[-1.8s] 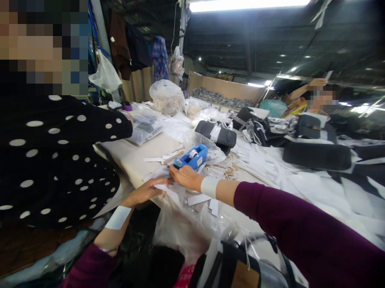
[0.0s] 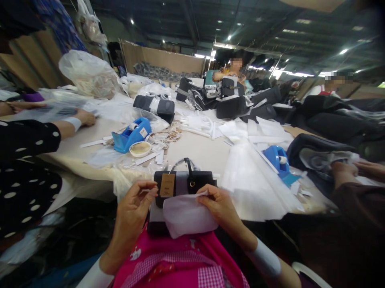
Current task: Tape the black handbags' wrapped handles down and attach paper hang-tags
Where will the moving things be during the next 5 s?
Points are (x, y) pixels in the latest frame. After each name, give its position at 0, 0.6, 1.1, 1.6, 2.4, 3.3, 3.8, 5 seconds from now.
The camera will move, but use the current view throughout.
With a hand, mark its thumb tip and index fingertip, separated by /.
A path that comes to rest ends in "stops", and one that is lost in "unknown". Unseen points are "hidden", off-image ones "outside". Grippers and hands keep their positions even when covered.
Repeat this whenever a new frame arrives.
black handbag: (182, 202) (182, 202) (184, 203) (186, 202) (187, 203) stops
small white tissue sheet: (189, 214) (174, 204) (181, 191) (188, 183) (184, 183) (172, 176) (168, 179) (164, 171)
left hand: (162, 193)/(157, 188) (174, 197)/(174, 191) (186, 178)/(185, 181) (186, 172)/(186, 173) (186, 180)/(184, 174) (170, 169)/(170, 170) (160, 187)/(163, 182) (164, 175)/(162, 173)
right hand: (198, 200)/(197, 201) (194, 170)/(189, 167) (188, 187)/(192, 186) (205, 181)/(210, 165) (204, 178)/(195, 161) (179, 171)/(177, 172) (176, 174)/(176, 175) (175, 173)/(174, 173)

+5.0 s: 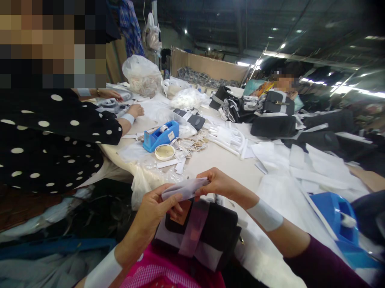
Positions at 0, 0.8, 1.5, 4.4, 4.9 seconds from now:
black handbag: (197, 230) (202, 231) (206, 237) (208, 227) (204, 234)
small white tissue sheet: (183, 190) (191, 192) (195, 205) (203, 205) (200, 204)
left hand: (182, 195)/(180, 190) (180, 202)/(186, 201) (211, 201)/(202, 188) (206, 204)/(204, 203) (202, 206)/(198, 184)
right hand: (195, 198)/(194, 194) (207, 188)/(202, 190) (205, 204)/(202, 203) (373, 266)/(376, 273) (205, 204)/(208, 212)

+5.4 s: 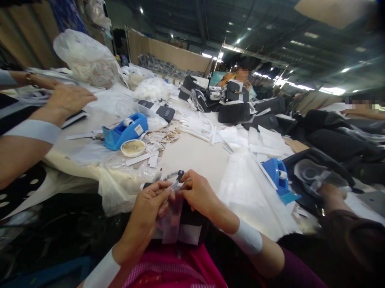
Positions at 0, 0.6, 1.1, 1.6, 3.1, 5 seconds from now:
small white tissue sheet: (173, 189) (170, 190) (165, 186) (166, 187) (170, 181) (160, 184)
left hand: (175, 188)/(172, 186) (175, 188)/(168, 169) (170, 183)/(167, 182) (173, 183)/(169, 185) (174, 184)/(162, 165) unknown
right hand: (181, 193)/(179, 186) (186, 184)/(174, 175) (178, 180)/(178, 183) (173, 180)/(172, 188) (174, 185)/(172, 176) (206, 248)/(211, 208)

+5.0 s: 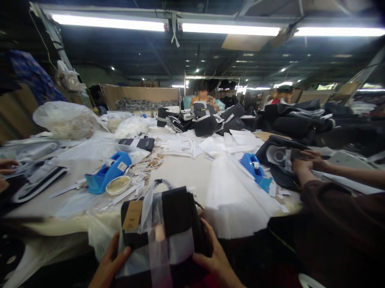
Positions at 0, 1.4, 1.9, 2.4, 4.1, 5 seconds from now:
black handbag: (161, 234) (165, 174) (170, 178) (177, 168) (190, 166) (187, 170)
right hand: (197, 255)/(200, 218) (161, 185)/(151, 172) (194, 172)/(198, 164) (195, 169)/(197, 163) (197, 164)/(196, 163) (220, 134)/(221, 130)

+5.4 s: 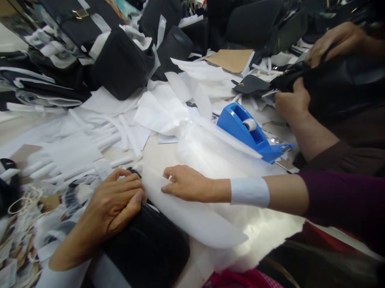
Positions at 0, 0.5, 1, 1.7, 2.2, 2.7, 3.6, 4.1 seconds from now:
black handbag: (141, 244) (140, 244) (141, 247) (141, 240) (140, 229) (139, 205) (145, 270) outside
white foam strip: (192, 212) (182, 208) (175, 206) (163, 200) hidden hidden hidden hidden
left hand: (142, 195)/(142, 207) (148, 191)/(150, 195) (150, 196)/(160, 191) (150, 195)/(161, 192) (154, 192)/(152, 205) (150, 185)/(154, 186) outside/(59, 282) (111, 286)/(80, 264)
right hand: (162, 191)/(166, 187) (147, 190)/(149, 195) (199, 211)/(190, 222) (175, 210)/(176, 215) (163, 225)/(164, 216) unknown

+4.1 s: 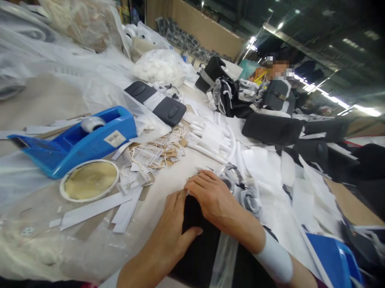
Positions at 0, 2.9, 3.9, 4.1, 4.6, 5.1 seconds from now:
black handbag: (223, 252) (220, 236) (204, 250) (206, 257) (201, 250) (203, 250)
white foam strip: hidden (284, 131) (160, 245) (157, 241) (173, 217) (177, 215)
left hand: (195, 226)/(190, 191) (299, 122)/(300, 130) (188, 200)/(195, 188) (164, 210)/(183, 201) (166, 231)/(171, 228) (179, 228)/(183, 225)
right hand: (193, 193)/(188, 196) (191, 194)/(195, 198) (187, 193)/(194, 205) (184, 193)/(192, 205) (181, 198)/(189, 207) (176, 208)/(189, 212)

